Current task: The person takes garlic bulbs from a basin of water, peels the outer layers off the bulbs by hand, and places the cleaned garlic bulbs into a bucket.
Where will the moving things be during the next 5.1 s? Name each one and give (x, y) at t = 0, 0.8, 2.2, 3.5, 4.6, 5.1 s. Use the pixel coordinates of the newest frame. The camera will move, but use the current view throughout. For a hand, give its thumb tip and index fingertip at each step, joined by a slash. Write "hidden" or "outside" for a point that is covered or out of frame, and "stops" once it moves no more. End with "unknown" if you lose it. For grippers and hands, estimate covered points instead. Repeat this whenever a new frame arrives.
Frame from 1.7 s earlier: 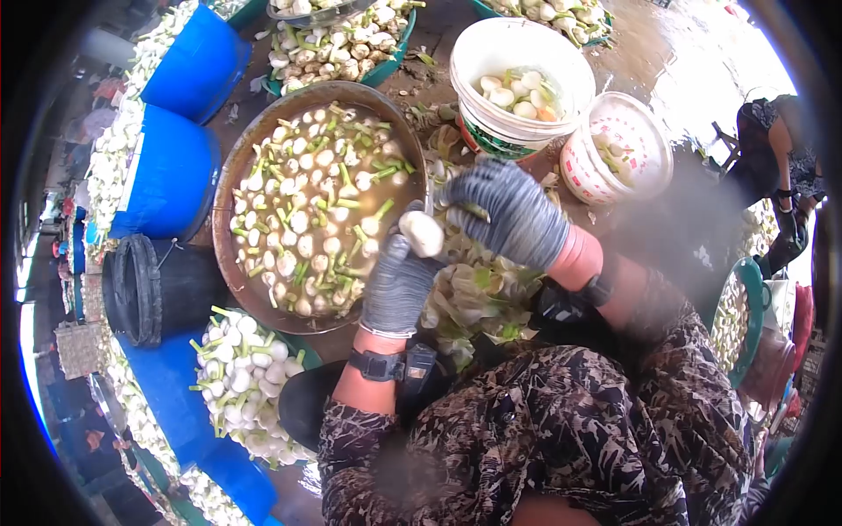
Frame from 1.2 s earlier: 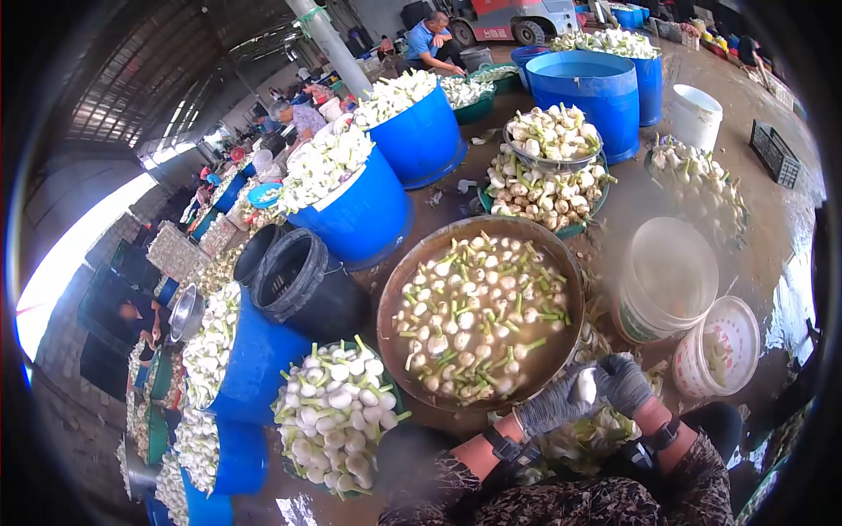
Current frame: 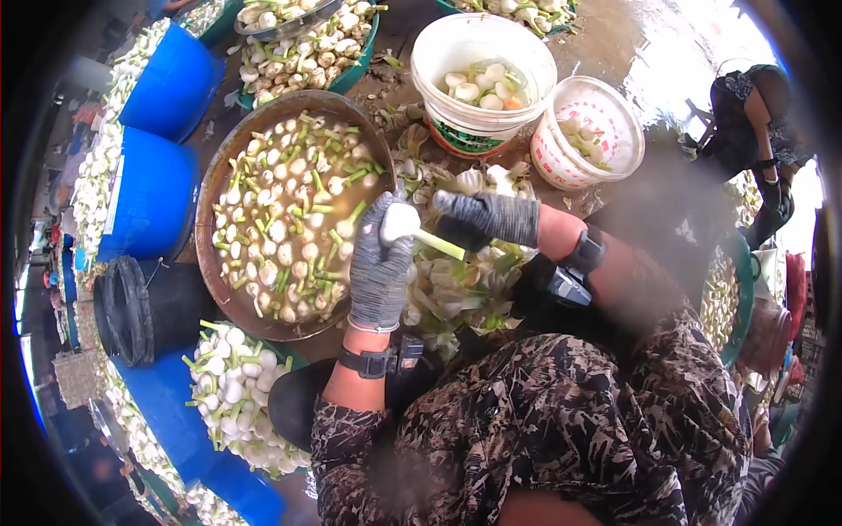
garlic bulb with green stem: hidden hidden (368, 218) (401, 243) hidden hidden
left hand: (406, 233)/(390, 198) (364, 247)/(354, 226) (370, 233)/(356, 210) (416, 244)/(405, 213) (345, 244)/(343, 229) (337, 241)/(342, 229)
right hand: (439, 206)/(441, 235) (356, 207)/(348, 198) (428, 156)/(431, 154) (415, 223)/(414, 209) (403, 101)/(403, 88) (350, 216)/(343, 206)

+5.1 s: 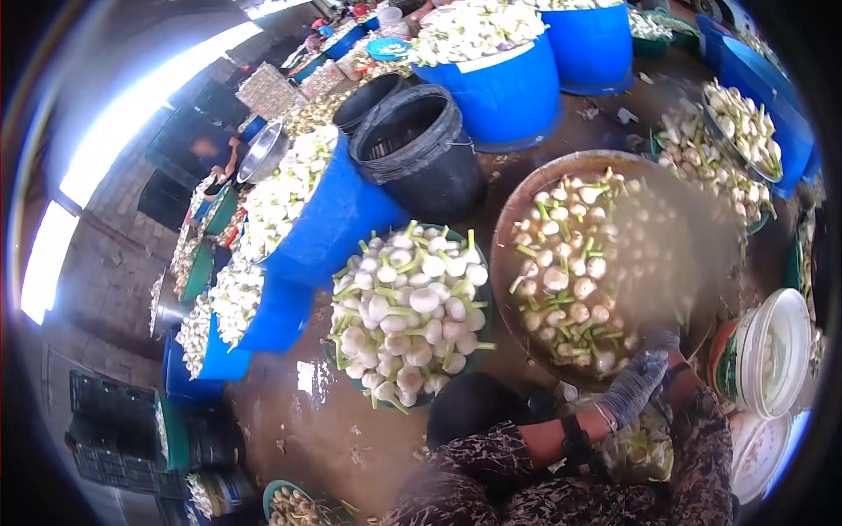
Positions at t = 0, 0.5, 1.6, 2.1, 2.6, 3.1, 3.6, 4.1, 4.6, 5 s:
garlic bulb with green stem: hidden (674, 355) (701, 391) (693, 392) (684, 415) (700, 414) (700, 414) (699, 412) (702, 427) (700, 403)
left hand: (660, 365)/(666, 360) (668, 357)/(671, 363) (703, 401)/(702, 389) (697, 412)/(703, 383) (686, 419)/(692, 392) (689, 423)/(704, 392) (697, 426)/(709, 396) (696, 421)/(708, 396) (702, 434)/(709, 409) (698, 406)/(701, 382)
right hand: (644, 332)/(647, 318) (684, 348)/(685, 339) (712, 396)/(714, 397) (731, 385)/(736, 372) (698, 417)/(703, 411) (712, 424)/(719, 414) (724, 408)/(730, 403) (706, 425)/(705, 424) (720, 405)/(716, 407) (708, 424)/(700, 420)

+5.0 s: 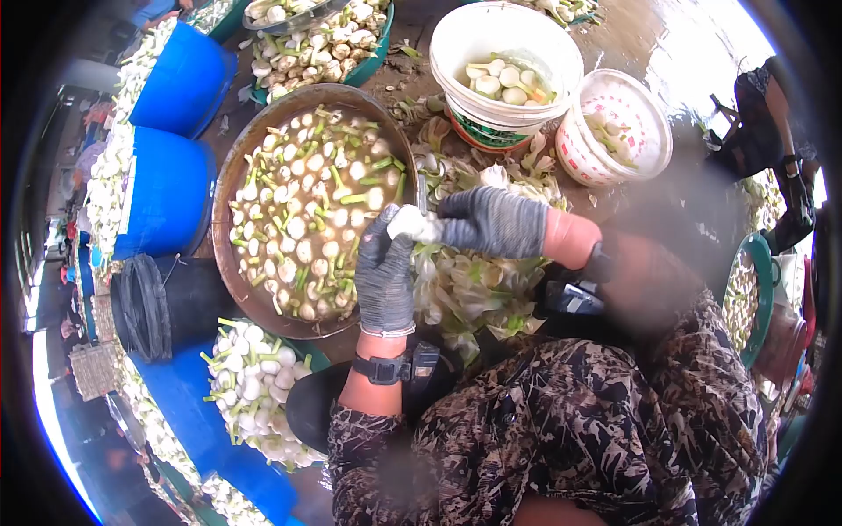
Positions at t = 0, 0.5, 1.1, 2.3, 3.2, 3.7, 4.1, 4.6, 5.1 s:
garlic bulb with green stem: (375, 197) (375, 197) (375, 197) (375, 197) (375, 197) (375, 197) (372, 218) (399, 228) (419, 215)
small peeling knife: hidden hidden (460, 200) hidden hidden hidden (406, 232) (423, 201) hidden
left hand: (403, 232)/(393, 209) (402, 237)/(394, 211) (421, 241)/(398, 216) (415, 237)/(399, 206) (441, 235)/(430, 203) (390, 267)/(390, 247) (366, 262)/(374, 249) (404, 244)/(394, 222) (416, 231)/(406, 205)
right hand: (434, 228)/(442, 226) (487, 201)/(489, 187) (452, 208)/(445, 193) (429, 231)/(425, 218) (584, 90)/(580, 87) (385, 220)/(376, 203) (391, 211)/(382, 202) (427, 214)/(423, 204) (458, 175)/(463, 169)

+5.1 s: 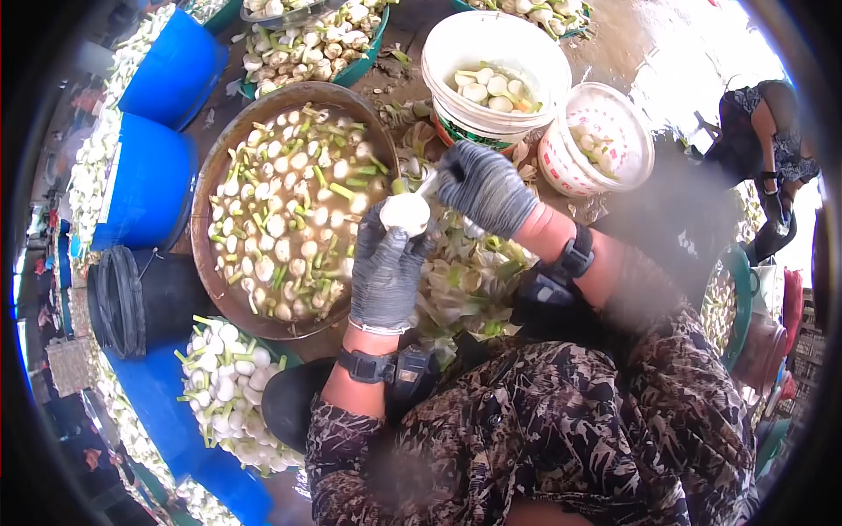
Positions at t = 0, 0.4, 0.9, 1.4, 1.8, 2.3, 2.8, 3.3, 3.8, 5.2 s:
garlic bulb with green stem: (404, 214) (401, 226) (414, 245) (397, 246) (405, 230) hidden hidden hidden hidden hidden
garlic bulb with green stem: (359, 203) (359, 203) (359, 203) (359, 203) (359, 203) (359, 203) (371, 207) (385, 212) (399, 217) (417, 257)
left hand: (401, 230)/(391, 203) (384, 237)/(401, 209) (431, 259)/(420, 217) (383, 228)/(405, 217) (392, 221)/(416, 216) (462, 282)/(464, 268) (389, 272)/(389, 255) (349, 259)/(358, 251) (367, 245)/(367, 223) (433, 272)/(415, 217)
right hand: (445, 177)/(449, 171) (433, 215)/(429, 204) (431, 224)/(433, 215) (428, 251)/(418, 251) (437, 228)/(435, 208) (575, 94)/(584, 94) (351, 224)/(365, 209) (352, 230)/(351, 226) (399, 214)/(395, 201) (425, 235)/(430, 228)

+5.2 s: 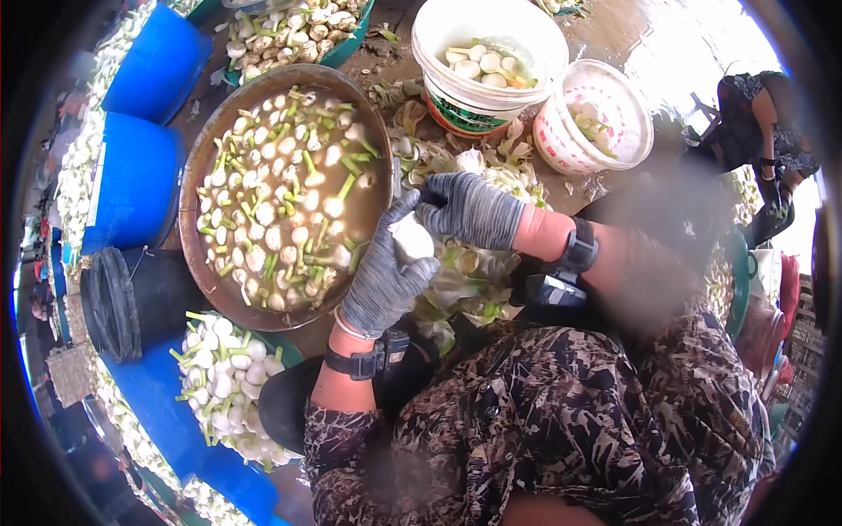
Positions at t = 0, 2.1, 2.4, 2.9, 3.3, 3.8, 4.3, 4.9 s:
garlic bulb with green stem: (334, 206) (334, 206) (347, 192) (361, 225) (391, 212) (386, 211) (382, 216) (376, 220)
small peeling knife: hidden hidden hidden (370, 190) hidden hidden hidden (434, 165)
left hand: (431, 254)/(410, 197) (317, 247)/(320, 230) (304, 249)/(305, 234) (361, 229)/(362, 209) (398, 219)/(383, 198) (388, 219)/(376, 195) (381, 225)/(368, 205) (360, 230)/(371, 197)
right hand: (421, 215)/(426, 208) (348, 174)/(343, 161) (354, 198)/(353, 179) (387, 226)/(382, 196) (422, 190)/(428, 185) (416, 192)/(424, 188) (414, 202)/(420, 195) (428, 174)/(424, 146)

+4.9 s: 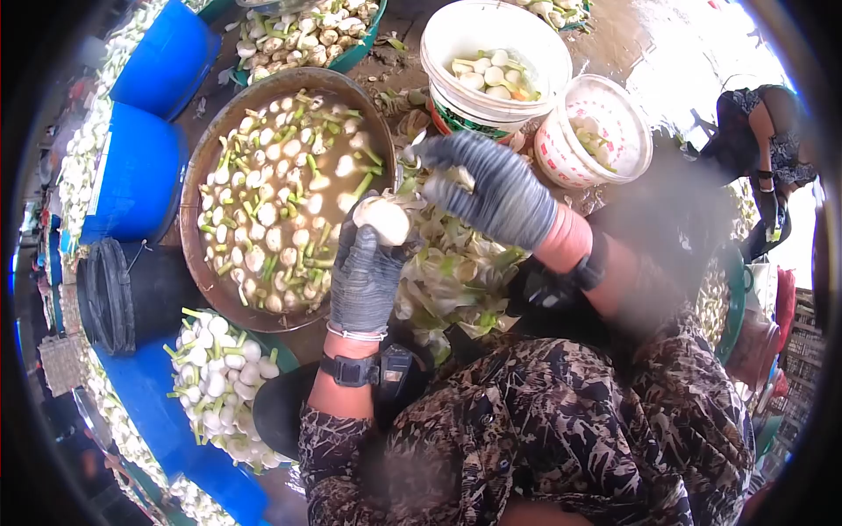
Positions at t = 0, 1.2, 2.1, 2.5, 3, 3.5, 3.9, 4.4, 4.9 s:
garlic bulb with green stem: (382, 221) (413, 231) (420, 246) (420, 228) (413, 216) hidden hidden hidden hidden
garlic bulb with green stem: (347, 201) (347, 201) (347, 201) (347, 201) (347, 201) (347, 201) (358, 202) (377, 204) (403, 201)
small peeling knife: (441, 170) (448, 210) hidden hidden hidden hidden hidden hidden hidden
left hand: (365, 230)/(376, 200) (420, 248)/(401, 196) (431, 263)/(400, 193) (427, 235)/(417, 204) (400, 217)/(397, 192) (396, 228)/(378, 201) (337, 234)/(332, 217) (353, 218)/(361, 200) (412, 206)/(392, 189)
right hand: (435, 177)/(432, 150) (435, 212)/(424, 191) (424, 218)/(431, 211) (435, 219)/(439, 213) (468, 229)/(471, 214) (446, 81)/(443, 59) (348, 220)/(342, 204) (371, 232)/(355, 180) (433, 183)/(442, 178)

